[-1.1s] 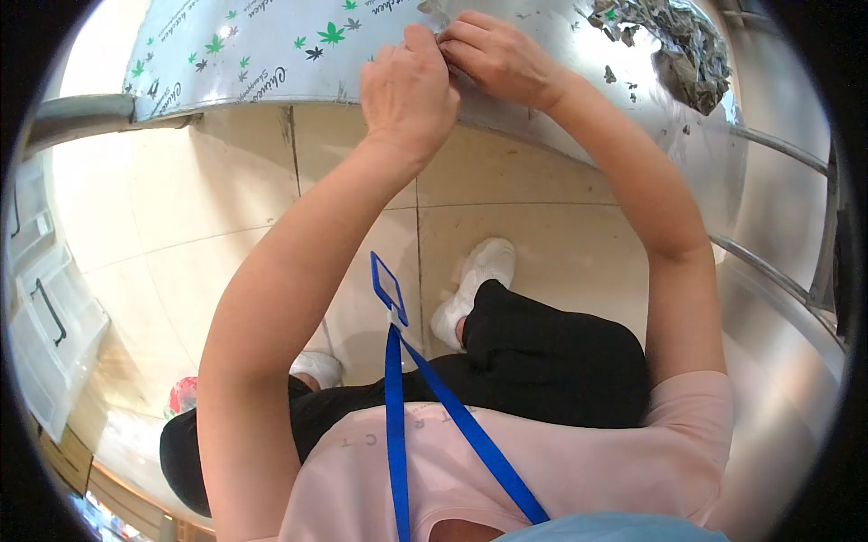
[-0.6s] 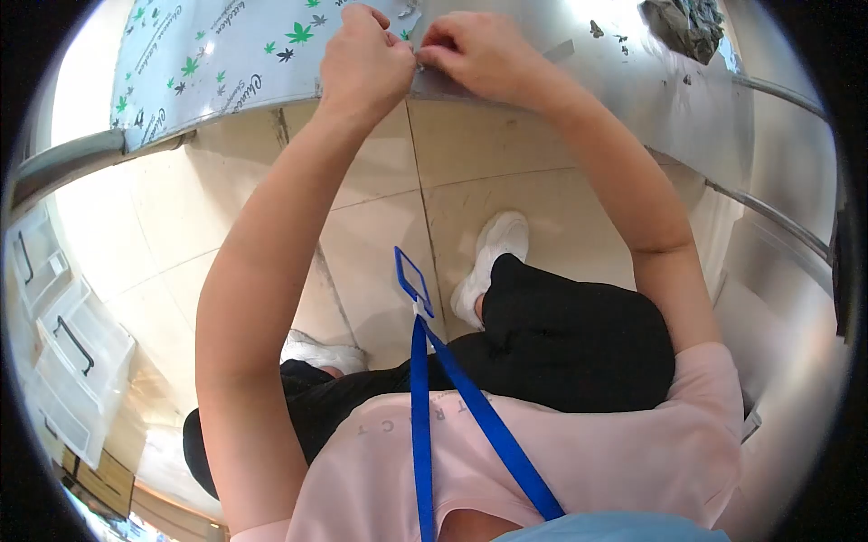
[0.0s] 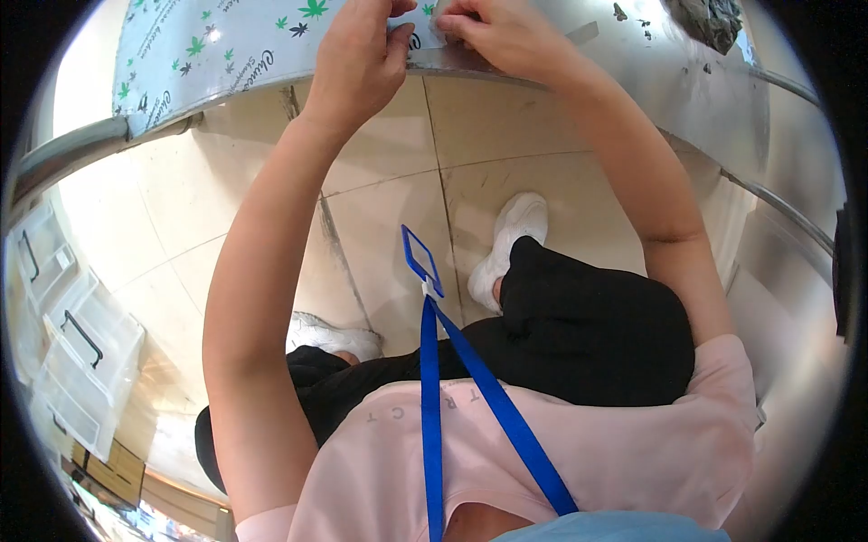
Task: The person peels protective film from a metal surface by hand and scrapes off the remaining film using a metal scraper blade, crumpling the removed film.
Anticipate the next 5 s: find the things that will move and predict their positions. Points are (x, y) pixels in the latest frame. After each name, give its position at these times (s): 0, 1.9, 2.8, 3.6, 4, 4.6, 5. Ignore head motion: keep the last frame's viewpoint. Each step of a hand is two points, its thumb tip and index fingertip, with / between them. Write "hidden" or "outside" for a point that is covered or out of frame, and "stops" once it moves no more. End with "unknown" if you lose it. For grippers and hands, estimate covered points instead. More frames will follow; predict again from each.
torn strip of protective film: (426, 23) outside outside outside outside outside outside
left hand: (396, 27)/(401, 8) (413, 9)/outside (420, 23)/outside outside outside outside outside
right hand: (433, 18)/(447, 24) outside outside outside outside outside outside

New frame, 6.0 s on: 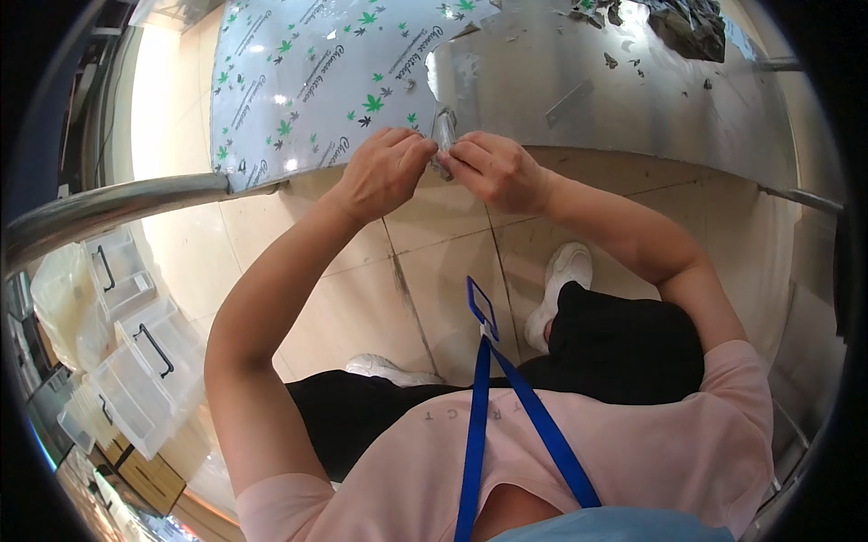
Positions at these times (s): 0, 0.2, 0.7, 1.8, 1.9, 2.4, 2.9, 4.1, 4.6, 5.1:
torn strip of protective film: (443, 141) (437, 168) (440, 116) (455, 111) (458, 130) (517, 34) hidden hidden hidden hidden
left hand: (424, 158)/(430, 149) (421, 184)/(425, 180) (428, 117)/(426, 97) (441, 130)/(441, 92) (433, 131)/(440, 113) (440, 104)/(447, 71) (385, 105)/(383, 84) (378, 106)/(375, 93) (376, 105)/(372, 95) (373, 109)/(369, 98)
right hand: (458, 167)/(451, 156) (454, 196)/(447, 184) (444, 122)/(448, 106) (469, 112)/(457, 119) (468, 117)/(455, 124) (529, 32)/(528, 21) (500, 8)/outside (461, 25)/(458, 19) outside outside

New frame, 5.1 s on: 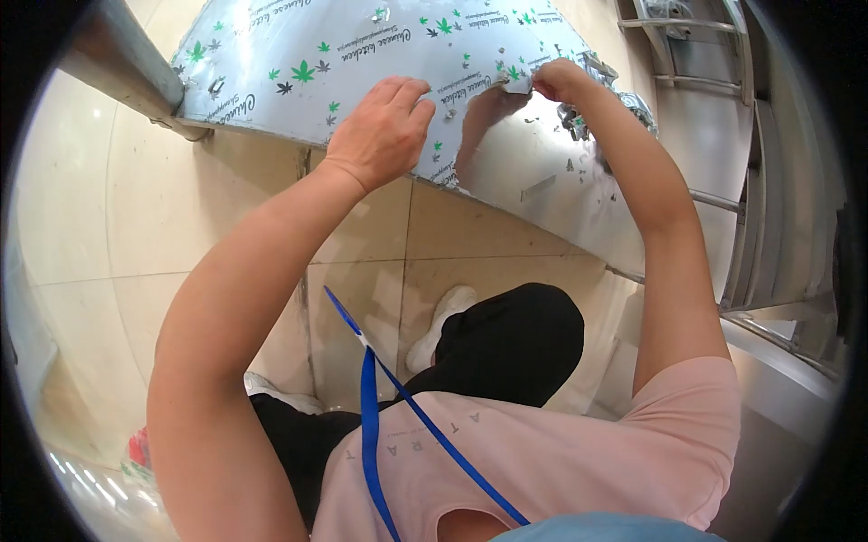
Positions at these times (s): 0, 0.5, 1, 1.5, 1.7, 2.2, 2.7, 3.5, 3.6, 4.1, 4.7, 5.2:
right hand: (531, 75)/(534, 75) (525, 76)/(530, 88) (537, 62)/(537, 70) (522, 62)/(527, 77) (525, 60)/(526, 68) (518, 67)/(523, 91) (531, 51)/(543, 57) (539, 44)/(550, 43) (527, 48)/(544, 60) (524, 61)/(521, 63) (488, 18)/(518, 36) (485, 55)/(493, 62)

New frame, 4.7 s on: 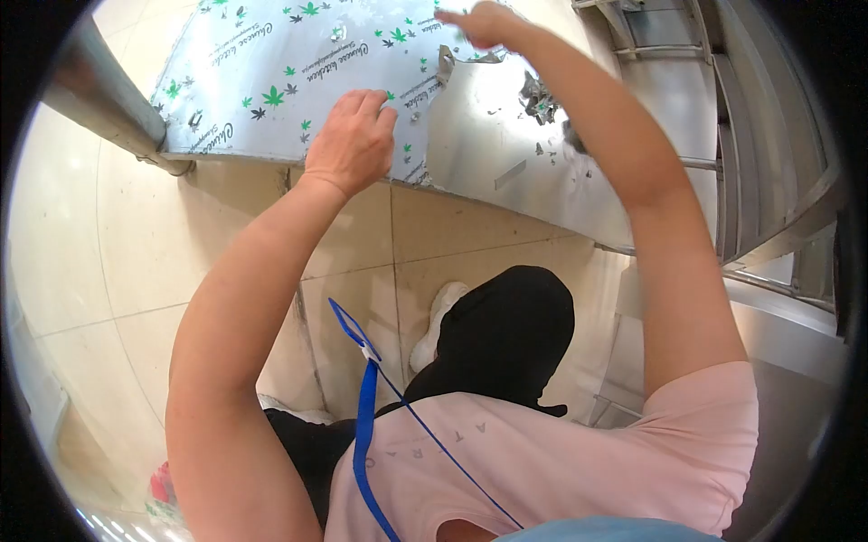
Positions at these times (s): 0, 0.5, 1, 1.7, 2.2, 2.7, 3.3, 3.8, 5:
right hand: (439, 22)/(470, 35) (442, 57)/(451, 63) (437, 71)/(467, 73) (450, 105)/(445, 101) (570, 85)/(561, 82) (532, 101)/(538, 104) (565, 76)/(566, 81) (571, 72)/(568, 70) (521, 159)/(528, 144)

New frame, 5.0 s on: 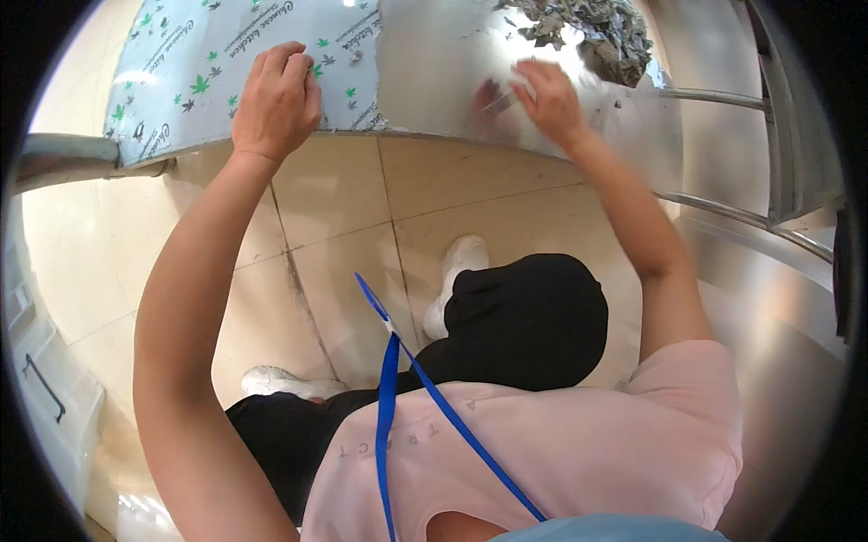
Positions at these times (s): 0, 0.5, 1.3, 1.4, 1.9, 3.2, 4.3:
metal scraper blade: (499, 104) (442, 144) (398, 142) (397, 144) (389, 142) (389, 142) (376, 130)
left hand: (305, 72)/(308, 58) (321, 85)/(324, 75) (375, 149)/(379, 156) (374, 150)/(378, 158) (373, 142)/(379, 148) (370, 139)/(379, 150) (361, 129)/(367, 140)
right hand: (514, 83)/(520, 65) (454, 153)/(445, 142) (428, 141)/(425, 150) (425, 140)/(414, 153) (414, 134)/(406, 143) (413, 135)/(405, 147) (400, 131)/(391, 146)

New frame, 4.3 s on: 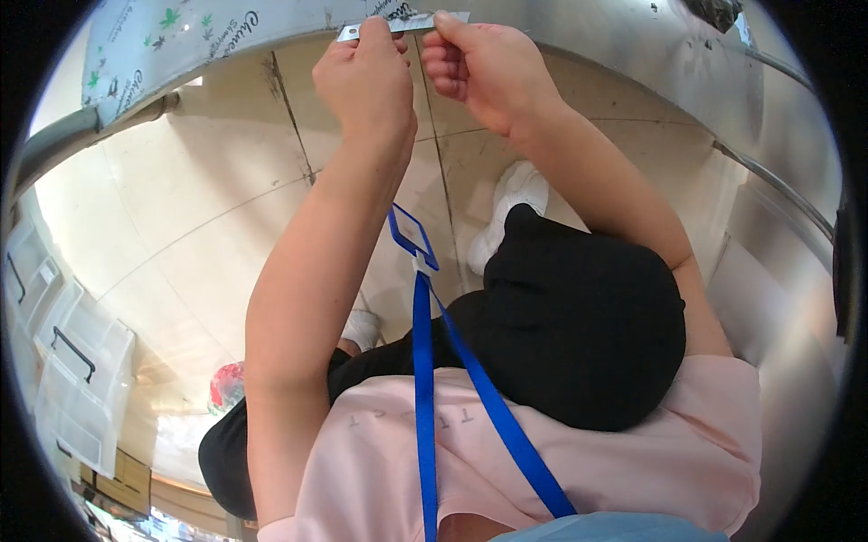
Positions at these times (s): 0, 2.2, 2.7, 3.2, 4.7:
metal scraper blade: (404, 23) outside (380, 35) (362, 34) (402, 32)
left hand: (381, 21)/(391, 35) outside/(407, 6) (372, 33)/(400, 46) (374, 29)/(395, 42) (393, 22)/(425, 40)
right hand: (435, 21)/(425, 40) outside (439, 22)/(440, 16) (428, 28)/(426, 22) (462, 21)/(460, 8)

